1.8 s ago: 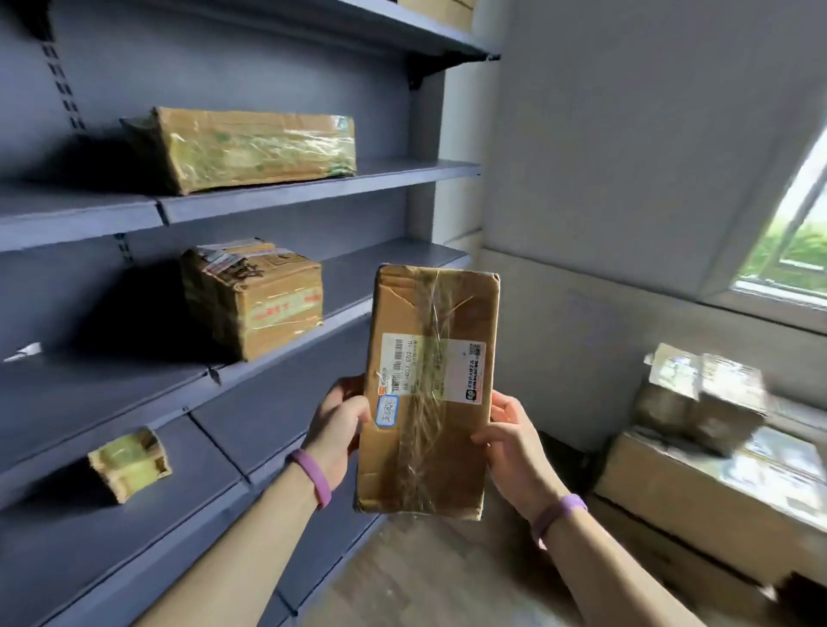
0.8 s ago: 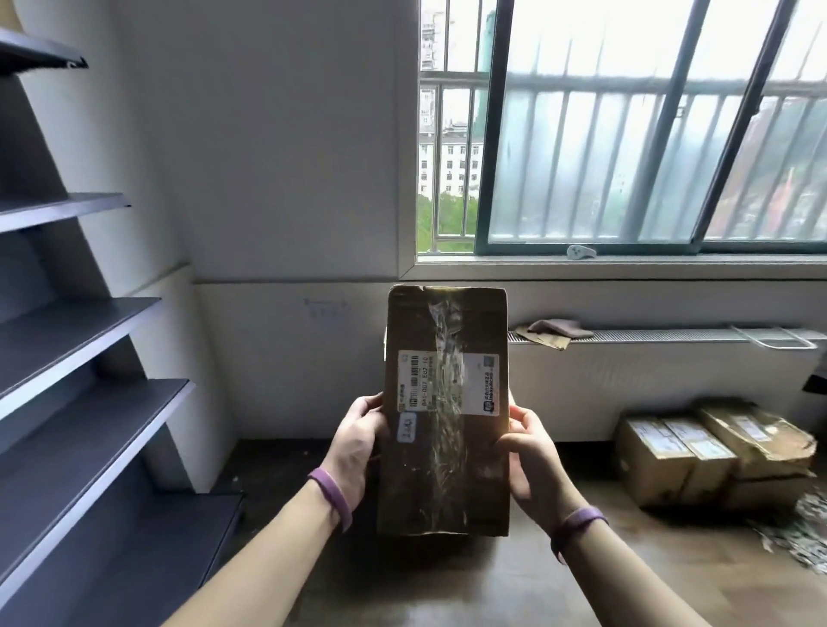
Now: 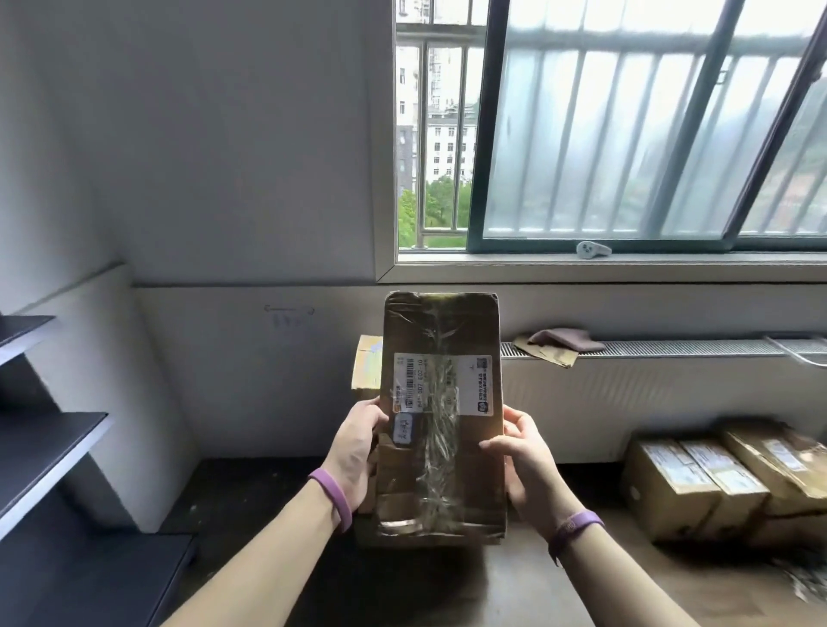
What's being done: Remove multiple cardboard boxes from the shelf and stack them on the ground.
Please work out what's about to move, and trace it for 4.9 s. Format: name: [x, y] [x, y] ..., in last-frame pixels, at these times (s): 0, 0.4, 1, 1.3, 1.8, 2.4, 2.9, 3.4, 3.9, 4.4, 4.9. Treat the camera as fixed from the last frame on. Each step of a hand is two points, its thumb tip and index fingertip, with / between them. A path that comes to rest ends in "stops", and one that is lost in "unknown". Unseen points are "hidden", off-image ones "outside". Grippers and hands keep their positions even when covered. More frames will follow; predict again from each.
long taped cardboard box with white label and blue sticker: [441, 416] [455, 344] [486, 342] [485, 348] [470, 363] [466, 386] [469, 369] [473, 339] [473, 339] hidden hidden
left hand: [380, 414]/[397, 409] [415, 344]/[427, 337] [456, 336]/[456, 337] [459, 345]/[453, 346] [448, 354]/[428, 348] [446, 368]/[429, 353] [440, 348]/[428, 349] [415, 318]/[417, 330] [331, 343]/[331, 353] [95, 521]/[86, 531] unknown
right hand: [476, 448]/[486, 412] [480, 345]/[489, 349] [505, 340]/[508, 343] [501, 343]/[504, 346] [487, 358]/[490, 363] [482, 375]/[483, 380] [486, 353]/[489, 352] [464, 312]/[458, 317] [365, 326]/[356, 333] [177, 447]/[153, 460] unknown

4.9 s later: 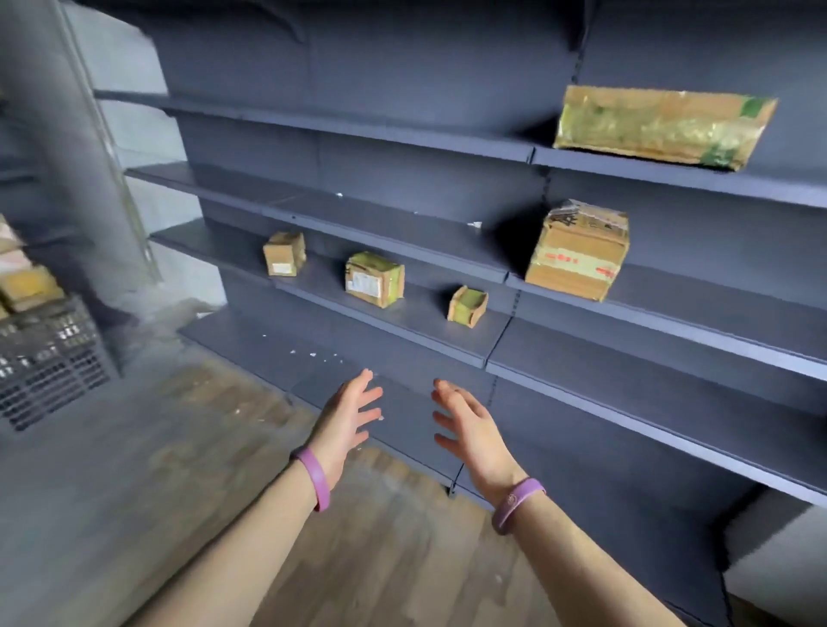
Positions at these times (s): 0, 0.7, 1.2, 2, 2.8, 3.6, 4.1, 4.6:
small cardboard box with large Chinese character label: [284, 253] [284, 253] [284, 253] [284, 253] [284, 253] [274, 255] [260, 252] [289, 263]
left hand: [366, 370]/[376, 369] [237, 286]/[251, 292] [191, 274]/[204, 283] [198, 234]/[209, 243] [245, 241]/[251, 252] [258, 252]/[265, 250] [248, 241]/[252, 241] [279, 249]/[286, 249]
right hand: [438, 386]/[430, 381] [292, 277]/[287, 286] [239, 266]/[229, 269] [240, 236]/[242, 245] [277, 263]/[282, 261] [278, 265]/[279, 253] [272, 247]/[272, 242] [296, 260]/[296, 249]

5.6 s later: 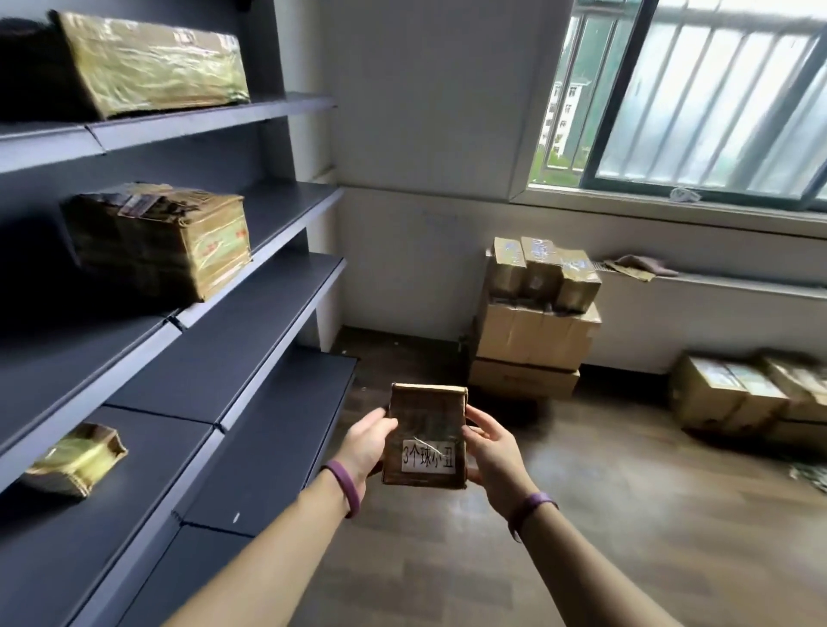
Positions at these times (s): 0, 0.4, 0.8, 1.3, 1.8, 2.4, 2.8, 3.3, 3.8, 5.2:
small cardboard box with large Chinese character label: [426, 436] [415, 360] [464, 331] [499, 275] [514, 259] [520, 247] [538, 258] [547, 261] [547, 261] [556, 249]
left hand: [393, 419]/[388, 410] [389, 350]/[401, 339] [440, 331]/[456, 320] [475, 278]/[487, 272] [495, 262]/[507, 258] [506, 253]/[514, 249] [527, 264]/[520, 270] [533, 277]/[530, 279] [534, 279]/[531, 281] [495, 227]/[487, 235]
right hand: [452, 419]/[455, 402] [442, 356]/[446, 343] [487, 335]/[487, 324] [515, 283]/[510, 275] [527, 269]/[523, 262] [531, 261]/[529, 257] [543, 267]/[541, 264] [550, 271]/[545, 267] [552, 275]/[550, 271] [508, 220]/[500, 227]

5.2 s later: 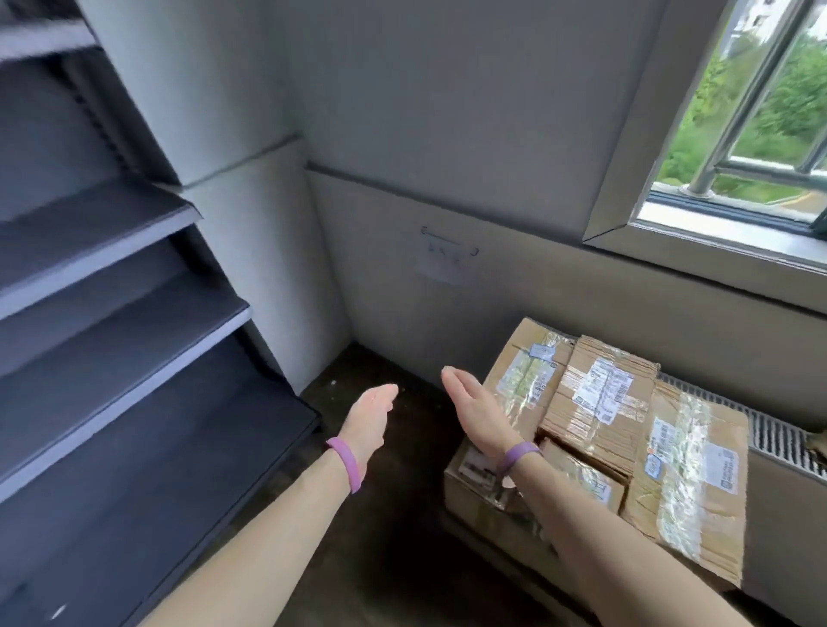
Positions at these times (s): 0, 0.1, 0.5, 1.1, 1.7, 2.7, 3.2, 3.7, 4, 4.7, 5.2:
left hand: [393, 388]/[392, 387] [333, 392]/[337, 391] outside unknown
right hand: [444, 371]/[444, 365] [388, 369]/[391, 364] outside/[46, 488] unknown

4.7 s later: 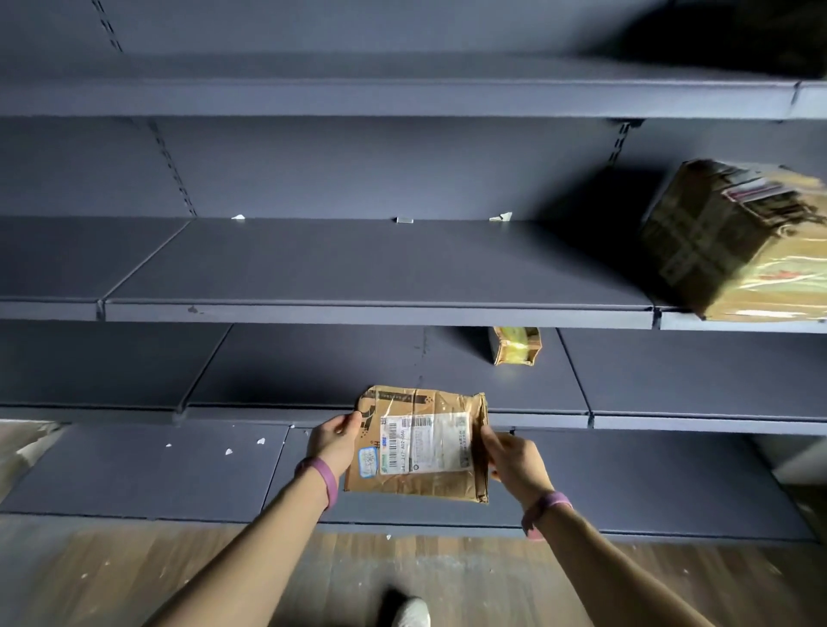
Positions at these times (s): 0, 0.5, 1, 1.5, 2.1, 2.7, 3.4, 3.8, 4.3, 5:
worn cardboard box with shipping label and yellow tape: [417, 443] [693, 501] outside outside outside outside hidden hidden hidden hidden
left hand: [359, 412]/[365, 425] [635, 431]/[639, 447] outside outside outside outside unknown
right hand: [481, 424]/[477, 456] [796, 552]/[761, 574] outside outside outside unknown

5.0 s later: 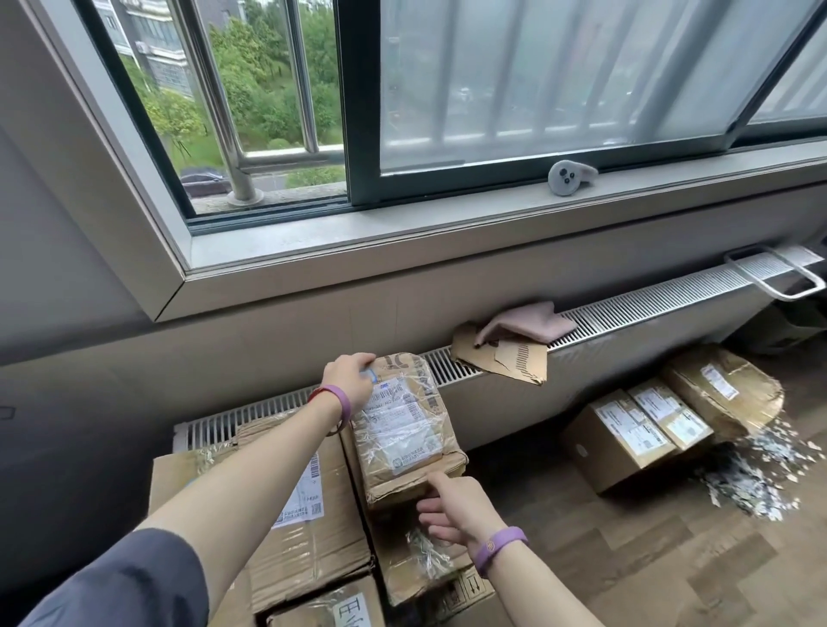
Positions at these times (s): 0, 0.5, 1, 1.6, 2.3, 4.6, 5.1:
left hand: [359, 374]/[372, 356] [355, 375]/[354, 351] [150, 465]/[148, 449] unknown
right hand: [425, 476]/[420, 493] [413, 438]/[404, 447] [205, 440]/[199, 446] unknown

